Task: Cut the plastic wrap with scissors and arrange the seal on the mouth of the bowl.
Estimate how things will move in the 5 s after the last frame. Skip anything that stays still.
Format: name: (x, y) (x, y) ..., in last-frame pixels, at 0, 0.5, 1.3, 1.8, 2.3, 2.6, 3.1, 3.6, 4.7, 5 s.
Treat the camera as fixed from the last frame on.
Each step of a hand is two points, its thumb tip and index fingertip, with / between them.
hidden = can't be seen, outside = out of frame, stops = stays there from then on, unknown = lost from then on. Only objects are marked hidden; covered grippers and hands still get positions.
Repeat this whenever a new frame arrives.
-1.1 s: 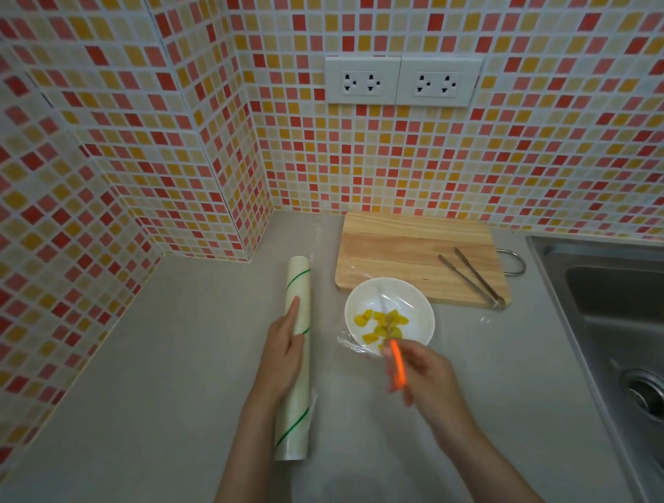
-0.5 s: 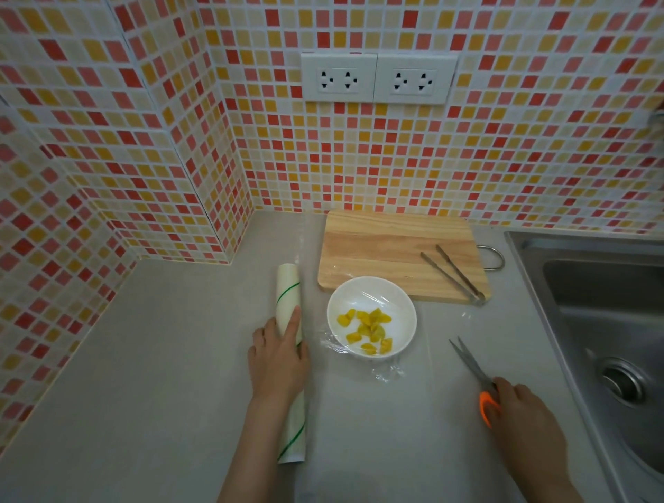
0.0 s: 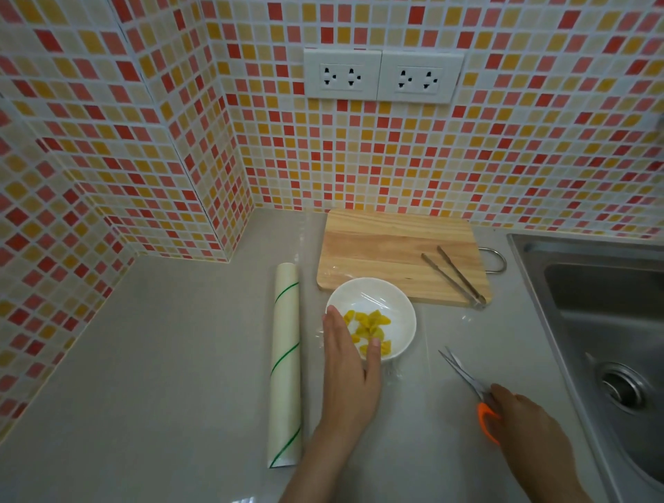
orange-handled scissors: (480, 392) (536, 380) stops
plastic-wrapped white bowl of yellow fruit: (371, 318) (382, 323) (390, 340) (387, 335) (386, 337) (392, 333) (389, 331) (384, 329) (378, 338) (381, 336)
left hand: (372, 336)/(332, 303) (354, 302)/(332, 280) (344, 295)/(365, 289) (337, 336)/(330, 328) (328, 333)/(349, 319) (336, 312)/(346, 297) (341, 310)/(339, 293) (327, 300)/(322, 283) (324, 320)/(339, 304) (331, 315)/(354, 303)
right hand: (487, 410)/(489, 399) (453, 339)/(449, 316) (438, 280)/(392, 284) (443, 298)/(409, 292) (447, 322)/(422, 305) (447, 282)/(413, 275) (438, 283)/(402, 286) (448, 284)/(419, 283) (427, 290)/(403, 282) (428, 303)/(401, 295)

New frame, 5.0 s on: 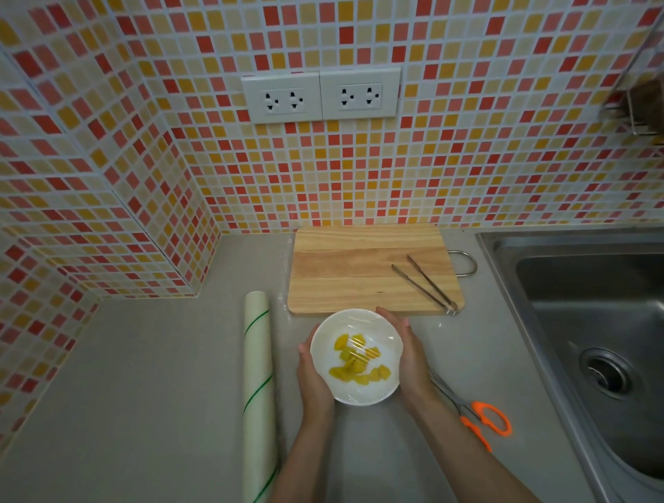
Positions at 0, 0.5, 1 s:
left hand: (302, 342)/(326, 325) (306, 329)/(324, 311) (300, 319)/(336, 307)
right hand: (399, 318)/(371, 313) (409, 310)/(385, 299) (407, 317)/(380, 308)

